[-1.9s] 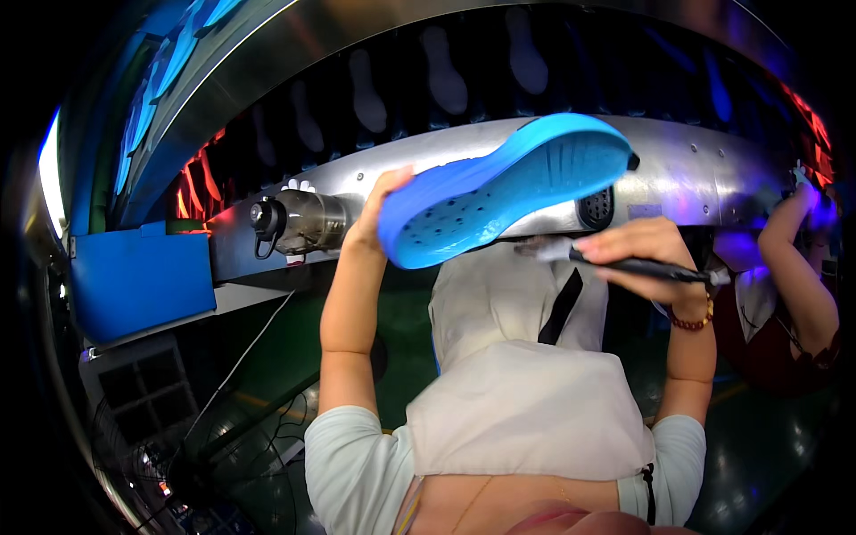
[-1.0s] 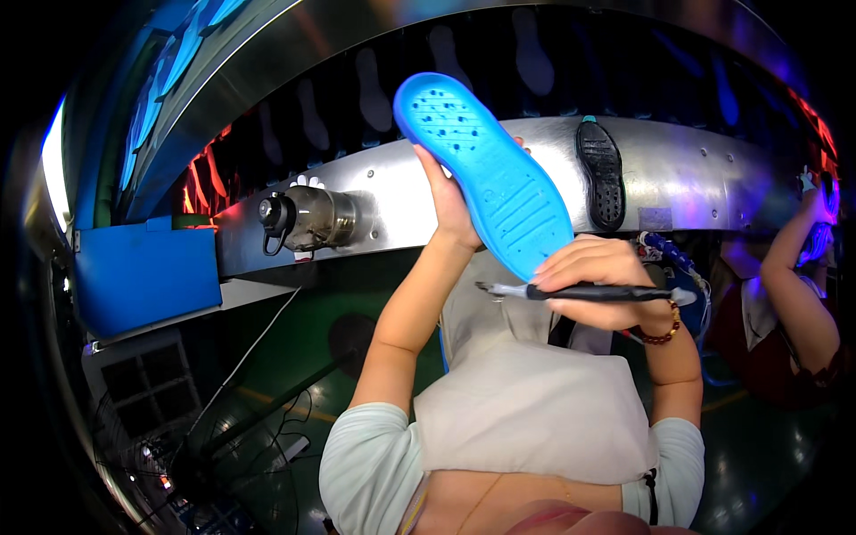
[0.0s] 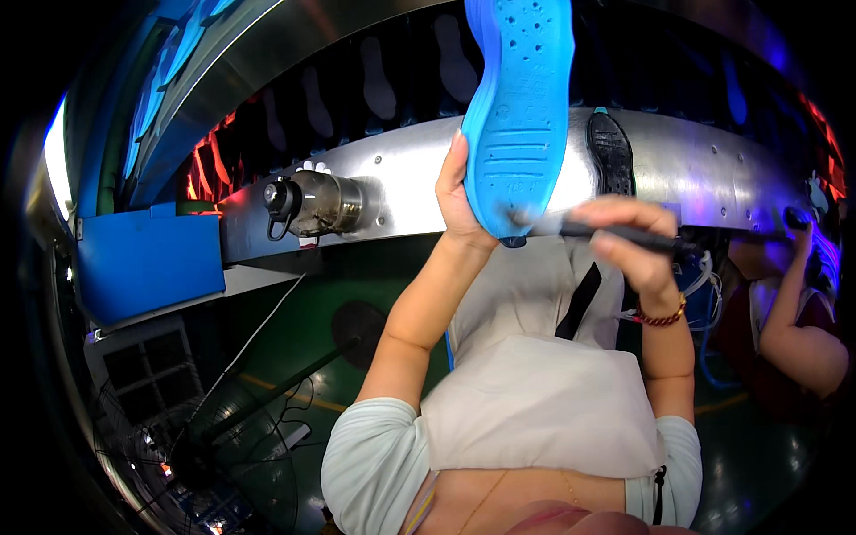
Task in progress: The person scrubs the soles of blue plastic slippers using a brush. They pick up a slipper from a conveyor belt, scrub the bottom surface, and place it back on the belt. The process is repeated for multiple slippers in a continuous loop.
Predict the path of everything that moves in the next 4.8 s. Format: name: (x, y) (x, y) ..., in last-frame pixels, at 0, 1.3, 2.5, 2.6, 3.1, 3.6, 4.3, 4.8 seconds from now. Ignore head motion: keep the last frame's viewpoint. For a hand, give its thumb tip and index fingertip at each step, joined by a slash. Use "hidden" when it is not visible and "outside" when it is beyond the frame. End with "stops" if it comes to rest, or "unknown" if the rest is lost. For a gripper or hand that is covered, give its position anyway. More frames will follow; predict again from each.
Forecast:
black-handled brush with hose: (599, 231) (654, 231) (597, 146) (582, 168) (673, 195) (691, 199) (698, 210) (683, 180)
blue slipper sole: (522, 100) (552, 198) (552, 164) (548, 164) outside outside stops
blue slipper sole: hidden hidden hidden hidden hidden hidden outside (542, 183)
left hand: (457, 133)/(506, 111) (506, 172)/(520, 188) (521, 151)/(552, 154) (520, 152)/(548, 152) outside unknown
right hand: (592, 248)/(587, 220) (635, 244)/(624, 229) (583, 141)/(583, 125) (566, 165)/(574, 142) (710, 189)/(680, 182) (713, 206)/(695, 186) (698, 208)/(695, 195) (685, 181)/(679, 165)

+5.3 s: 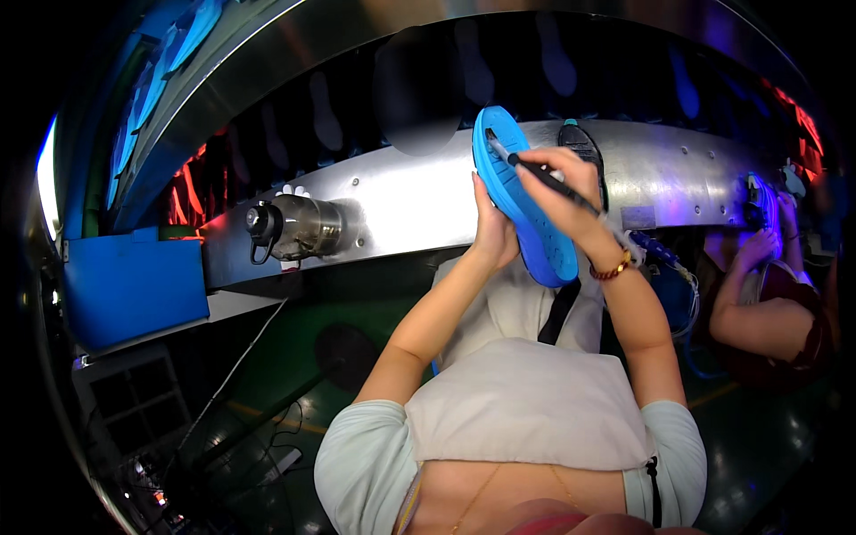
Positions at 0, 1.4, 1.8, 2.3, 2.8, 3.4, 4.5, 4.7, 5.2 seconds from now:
black-handled brush with hose: (542, 174) (575, 259) (601, 250) (575, 214) (606, 273) (635, 231) (551, 229) (574, 245) (589, 265)
blue slipper sole: (522, 201) (452, 153) (447, 141) (500, 114) (579, 189) (546, 201) (499, 183) (478, 184) (455, 149)
left hand: (465, 178)/(524, 170) (376, 160)/(483, 124) (359, 150)/(465, 105) (420, 171)/(506, 130) (509, 187)/(539, 184) (495, 176)/(525, 194) (438, 150)/(506, 141) (411, 152)/(486, 134) (363, 134)/(461, 93)
right hand: (527, 171)/(527, 155) (557, 270)/(549, 255) (583, 269)/(575, 249) (583, 220)/(570, 200) (585, 290)/(574, 275) (615, 248)/(602, 232) (540, 227)/(535, 215) (554, 254)/(545, 237) (567, 280)/(557, 259)

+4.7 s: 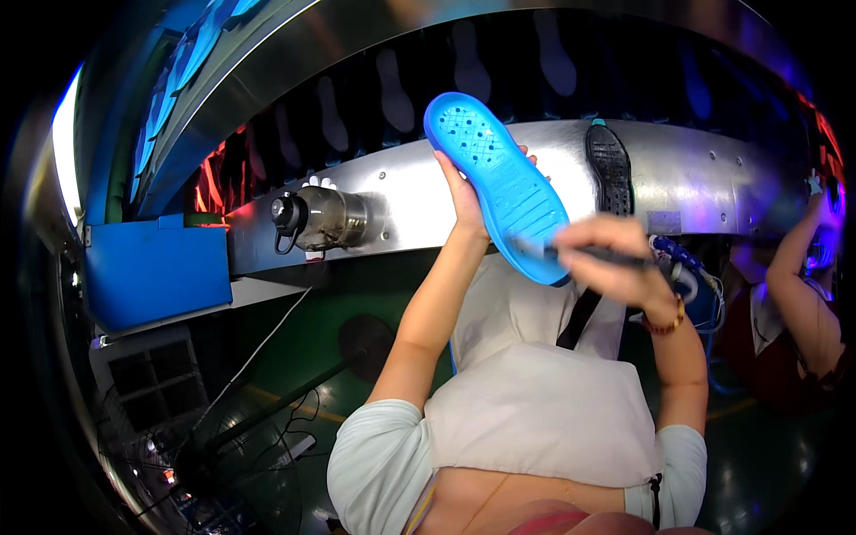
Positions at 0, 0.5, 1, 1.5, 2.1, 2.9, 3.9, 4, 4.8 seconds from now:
black-handled brush with hose: (588, 253) (602, 274) (588, 257) (615, 246) (624, 260) (657, 215) (635, 235) (654, 220) (635, 218)
blue slipper sole: (498, 187) (473, 154) (511, 126) (539, 110) (590, 207) (555, 178) (549, 92) (498, 38) outside
left hand: (432, 155)/(507, 137) (383, 138)/(480, 98) (439, 159)/(508, 122) (475, 126)/(518, 103) (556, 172)/(572, 191) (506, 159)/(532, 171) (453, 107)/(496, 94) (419, 68)/(484, 52) (551, 232)/(542, 206)
right hand: (569, 261)/(561, 244) (580, 287)/(570, 267) (586, 265)/(577, 242) (604, 255)/(597, 233) (609, 270)/(599, 256) (638, 234)/(628, 216) (644, 233)/(631, 226) (660, 224)/(646, 216) (647, 215)/(642, 210)

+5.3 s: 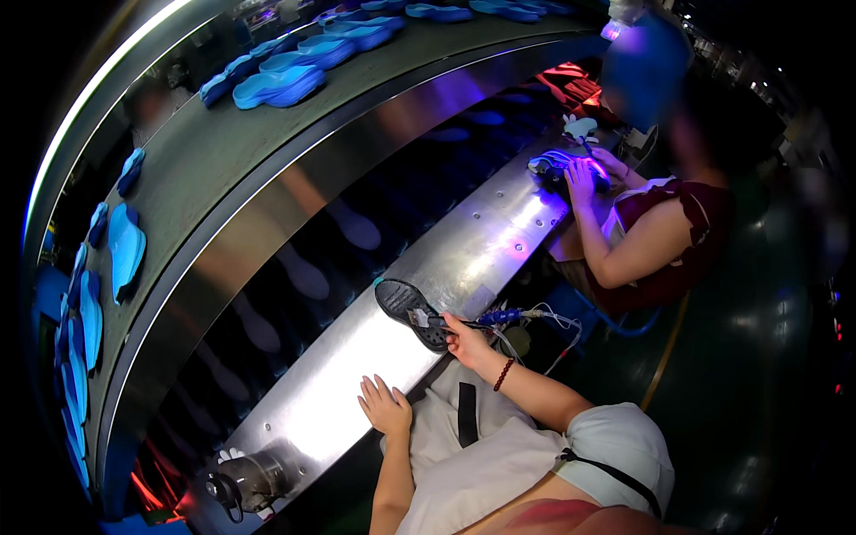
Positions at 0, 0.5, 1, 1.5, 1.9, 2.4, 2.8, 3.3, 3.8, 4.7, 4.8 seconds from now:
left hand: (393, 391)/(375, 377) (394, 389)/(378, 374) (395, 387)/(378, 373) (394, 386)/(378, 372) (393, 386)/(374, 373) (396, 385)/(378, 370) (397, 383)/(376, 369) (398, 382)/(378, 369) (399, 380)/(382, 367) (458, 413)/(459, 416) (456, 415)/(457, 415)

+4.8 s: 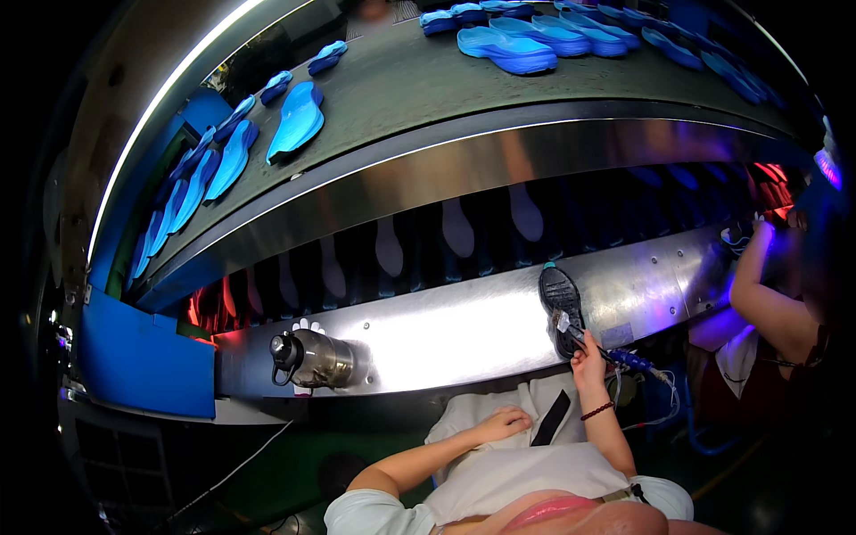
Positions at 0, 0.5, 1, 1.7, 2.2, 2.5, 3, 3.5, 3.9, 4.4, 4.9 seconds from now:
black-handled brush with hose: (579, 337) (583, 333) (604, 330) (611, 326) (610, 311) (563, 297) (535, 340) (563, 323) (570, 336) stops
blue slipper sole: (506, 45) (506, 45) (506, 45) (427, 158) (514, 361) (528, 338) (509, 326) (531, 326) (524, 322) (518, 302) (468, 267)
left hand: (527, 425)/(527, 425) (521, 433)/(530, 425) (533, 159)/(540, 155) (365, 186)/(363, 164) (493, 346)/(535, 339) (472, 317)/(540, 309) (459, 311)/(503, 296) (473, 303)/(533, 293) (469, 299)/(528, 292) (459, 283)/(533, 272) (404, 276)/(483, 235)
right hand: (588, 332)/(582, 332) (592, 329)/(587, 329) (605, 324)/(599, 319) (610, 325)/(607, 314) (612, 314)/(606, 300) (560, 297)/(554, 287) (529, 346)/(525, 333) (542, 340)/(531, 325) (557, 334)/(549, 321) (561, 351)/(552, 338) (562, 353)/(557, 340)

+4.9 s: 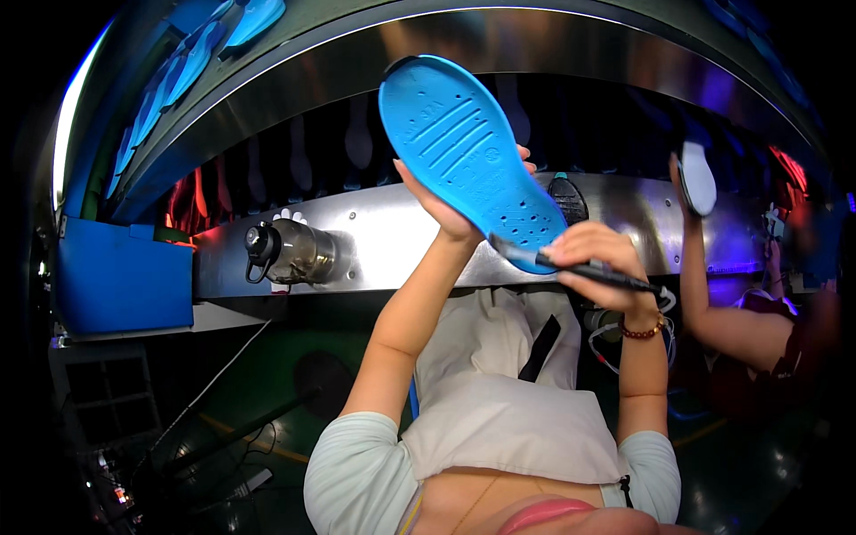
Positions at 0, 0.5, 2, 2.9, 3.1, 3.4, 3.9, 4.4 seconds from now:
black-handled brush with hose: (575, 266) (581, 250) (595, 304) (622, 255) (618, 286) (552, 240) (580, 252) (556, 315)
blue slipper sole: (468, 160) (461, 158) (572, 202) (526, 211) (517, 213) (480, 235) (493, 229) (465, 209)
left hand: (391, 163)/(490, 125) (374, 164)/(470, 119) (517, 179)/(549, 194) (472, 177)/(511, 192) (447, 168)/(501, 189) (441, 190)/(491, 193) (435, 186)/(506, 185) (399, 189)/(479, 165)
right hand: (566, 277)/(563, 260) (571, 274)/(566, 255) (584, 314)/(569, 300) (603, 265)/(595, 250) (602, 292)/(596, 273) (538, 245)/(533, 229) (558, 254)/(551, 232) (547, 302)/(541, 292)

